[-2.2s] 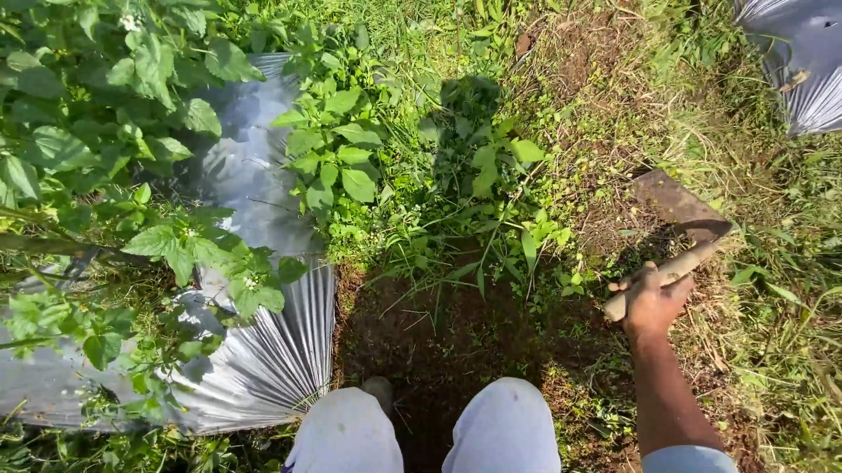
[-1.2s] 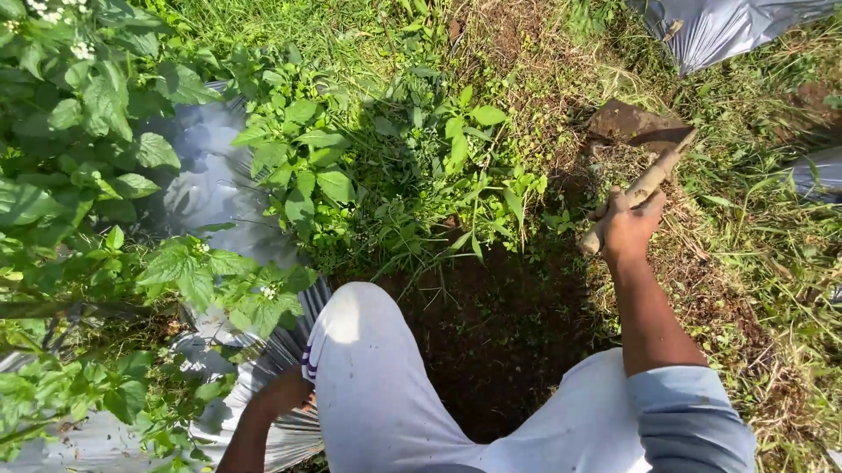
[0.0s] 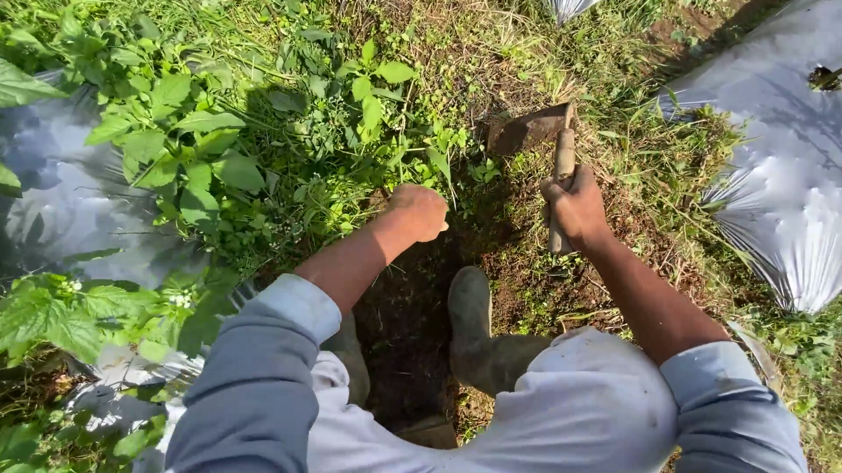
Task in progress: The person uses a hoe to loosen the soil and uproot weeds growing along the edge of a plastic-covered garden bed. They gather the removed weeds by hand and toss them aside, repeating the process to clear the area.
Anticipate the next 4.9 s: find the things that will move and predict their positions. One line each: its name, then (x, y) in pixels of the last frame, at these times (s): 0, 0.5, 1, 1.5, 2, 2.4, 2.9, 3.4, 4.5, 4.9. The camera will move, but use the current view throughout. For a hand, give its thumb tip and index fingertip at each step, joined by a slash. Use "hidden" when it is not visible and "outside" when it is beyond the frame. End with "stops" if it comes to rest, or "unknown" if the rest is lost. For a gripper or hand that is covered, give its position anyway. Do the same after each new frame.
short wooden-handled hoe: (562, 147) (580, 123) (536, 83) (476, 140) (455, 156) (455, 129) (434, 182) (456, 201) (434, 116) (408, 111)
left hand: (441, 230)/(426, 217) (478, 183)/(472, 186) (425, 168)/(430, 168) (421, 185)/(420, 190) (398, 204)/(395, 211) (389, 205)/(380, 208) (361, 169)/(362, 159) (381, 173)/(367, 168) (350, 161)/(354, 167) (344, 170)/(347, 174)
right hand: (543, 190)/(556, 182) (551, 176)/(561, 167) (509, 139)/(523, 133) (480, 184)/(488, 171) (469, 195)/(473, 181) (456, 176)/(467, 164) (447, 212)/(453, 201) (470, 230)/(481, 222) (438, 150)/(452, 138) (420, 147)/(425, 131)

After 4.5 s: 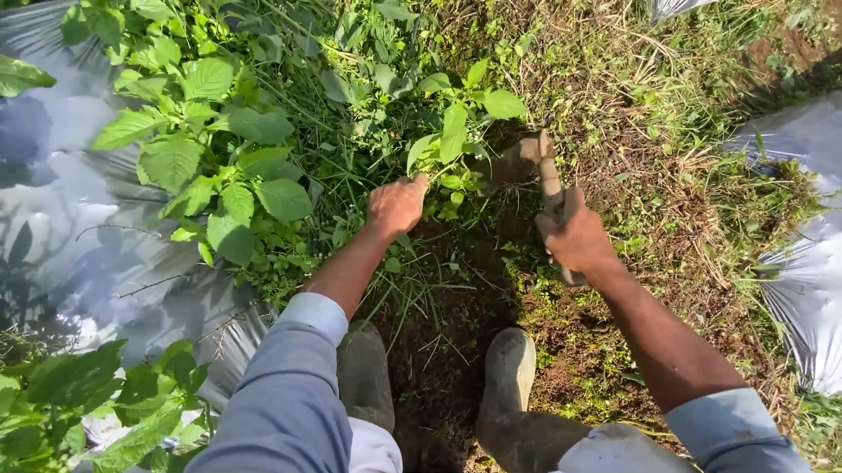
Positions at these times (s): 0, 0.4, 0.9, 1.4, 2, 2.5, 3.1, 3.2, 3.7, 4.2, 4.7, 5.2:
short wooden-handled hoe: (545, 171) (513, 158) (505, 148) (501, 132) (457, 131) (462, 151) (460, 186) (464, 187) (463, 160) (497, 74) (462, 122) (371, 53)
bunch of leafy green weeds: (441, 142) (438, 143) (430, 184) (441, 155) (417, 208) (407, 213) (404, 213) (408, 206) (410, 213) (414, 215) (372, 259) (346, 221)
left hand: (416, 189)/(418, 194) (407, 197)/(408, 200) (389, 213)/(383, 224) (446, 175)/(434, 115) (418, 225)/(419, 211) (408, 217)/(401, 216) (402, 213)/(399, 214) (403, 213)/(400, 215) (406, 216)/(399, 218) (405, 211)/(403, 224) (355, 284)/(367, 272) (327, 260)/(353, 228)
right hand: (540, 216)/(561, 202) (520, 210)/(530, 189) (510, 198)/(520, 180) (505, 189)/(513, 170) (460, 173)/(478, 160) (460, 202)/(478, 184) (465, 229)/(476, 216) (472, 230)/(484, 218) (460, 195)/(468, 188) (463, 133)/(476, 124) (458, 175)/(471, 161) (359, 84)/(369, 81)

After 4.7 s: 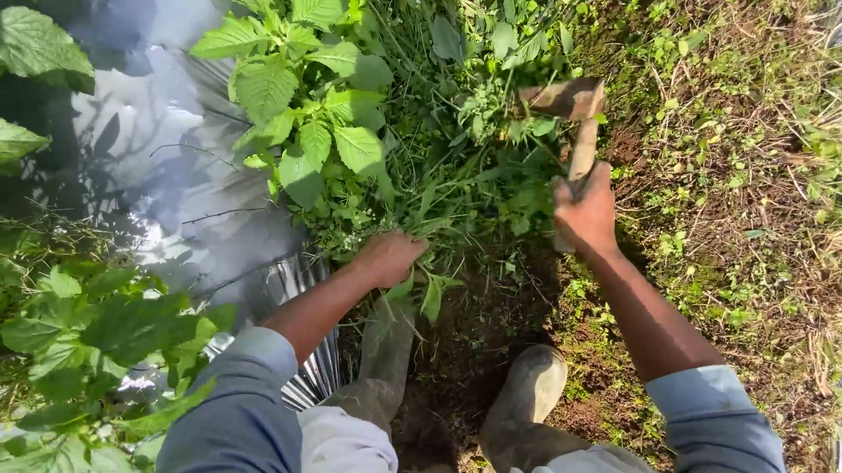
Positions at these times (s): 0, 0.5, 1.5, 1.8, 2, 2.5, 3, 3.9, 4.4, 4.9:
short wooden-handled hoe: (584, 129) (502, 20) (512, 307) (585, 238) (631, 211) (552, 163) (514, 268) (562, 373) (585, 411) (585, 411)
bunch of leafy green weeds: (432, 243) (421, 201) (460, 217) (471, 210) (462, 198) (461, 222) (456, 238) (523, 99) (666, 211) (582, 225)
left hand: (406, 261)/(421, 252) (387, 230)/(423, 207) (392, 203)/(436, 146) (408, 198)/(429, 142) (440, 213)/(428, 193) (413, 277)/(471, 213) (436, 194)/(430, 167) (459, 73)/(429, 34) (681, 186)/(666, 159) (531, 275)/(524, 268)
right hand: (554, 185)/(575, 172) (476, 51)/(487, 51) (542, 354)/(540, 338) (574, 298)/(582, 287) (594, 271)/(608, 262) (528, 216)/(542, 207) (510, 318)/(515, 307) (574, 412)/(576, 384) outside outside

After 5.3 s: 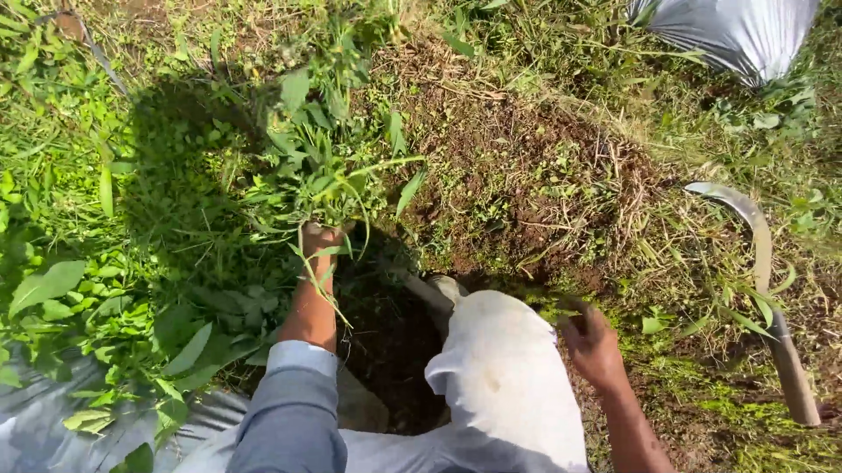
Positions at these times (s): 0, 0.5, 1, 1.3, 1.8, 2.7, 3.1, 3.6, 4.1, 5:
curved sickle: (762, 269) (757, 271) outside outside (752, 260) (659, 155) (684, 177) (646, 170) (726, 219) outside
bunch of leafy green weeds: (322, 164) (263, 115) (389, 35) (481, 151) (499, 183) (528, 170) (521, 157) (541, 175) (532, 169) outside
left hand: (343, 207)/(331, 208) (276, 186)/(271, 179) (372, 12)/outside (493, 175)/(491, 155) (470, 169)/(464, 176) (488, 183)/(485, 186) (489, 183)/(481, 184) (514, 181)/(504, 185) (500, 184)/(494, 184) outside
right hand: (568, 325)/(568, 302) (777, 338)/(811, 348) (773, 347)/(784, 352) (739, 373)/(761, 372) (690, 313)/(720, 312) (686, 239)/(707, 229) (673, 249)/(713, 245) (649, 250)/(681, 240) (667, 251)/(683, 263) (714, 281)/(741, 288)

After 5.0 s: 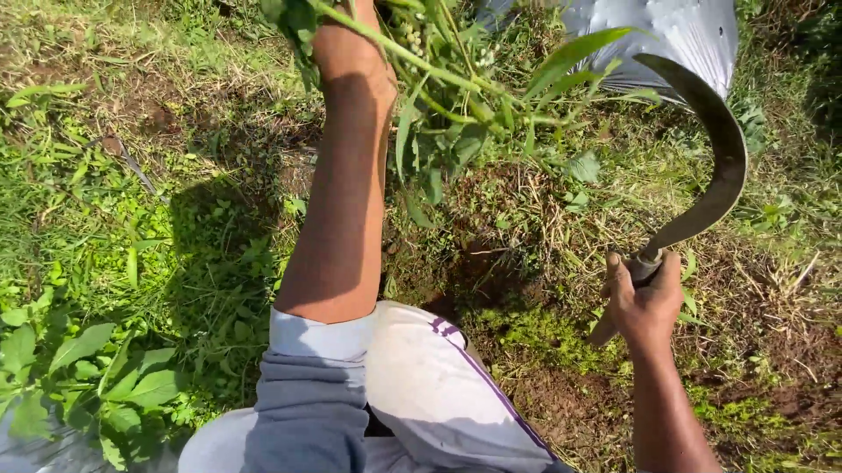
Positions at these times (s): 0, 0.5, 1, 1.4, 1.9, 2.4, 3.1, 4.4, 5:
curved sickle: (713, 204) (626, 214) (610, 206) (524, 262) (497, 244) (505, 265) (558, 230) (566, 164) (489, 201)
bunch of leafy green weeds: (414, 66) (427, 164) (436, 147) (442, 156) (442, 148) (440, 161) (412, 147) (413, 157) (416, 169)
left hand: (349, 16)/(363, 31) (408, 161)/(415, 165) (425, 156)/(430, 164) (428, 160)/(440, 174) (426, 169)/(429, 171) (410, 165)/(413, 173) (389, 169)/(384, 164) (411, 154)/(417, 159) (413, 249)/(423, 173)
right hand: (614, 261)/(635, 263) (590, 265)/(612, 254) (549, 271)/(568, 270) (506, 314)/(516, 311) (478, 299)/(494, 298) (488, 313)/(505, 308) (517, 301)/(529, 296) (519, 229)/(534, 229) (482, 267)/(491, 260)

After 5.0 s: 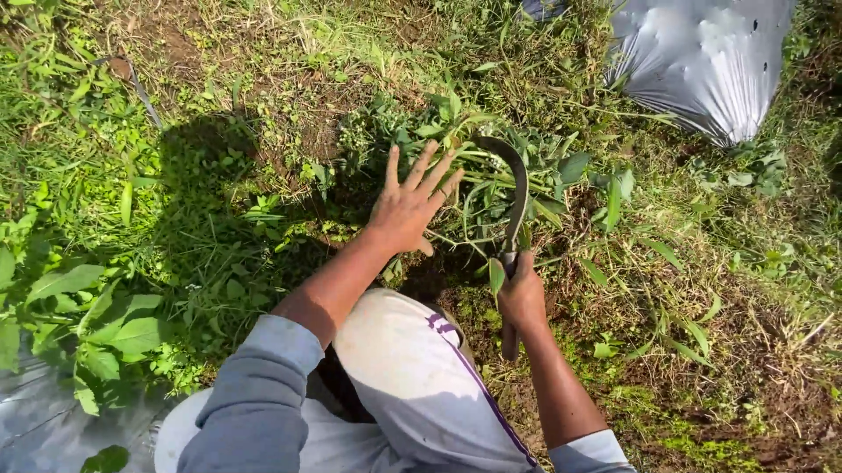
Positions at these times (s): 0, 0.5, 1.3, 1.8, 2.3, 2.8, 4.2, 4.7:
curved sickle: (518, 210) (555, 249) (528, 184) (630, 187) (562, 247) (644, 166) (708, 225) (646, 241)
bunch of leafy green weeds: (454, 164) (460, 193) (495, 168) (476, 182) (462, 147) (450, 135) hidden hidden
left hand: (433, 247)/(461, 170) (422, 195)/(433, 179) (497, 208)/(491, 195) (474, 197)/(458, 164) (480, 157)/(435, 105) (476, 134)/(426, 118) (272, 279)/(263, 257) (215, 339)/(192, 319)
right hand: (499, 277)/(509, 271) (529, 305)/(542, 306) (568, 244)/(578, 228) (598, 247)/(619, 245) (592, 288)/(595, 285) (625, 226)/(632, 223) (664, 249)/(666, 255) (622, 321)/(643, 288)

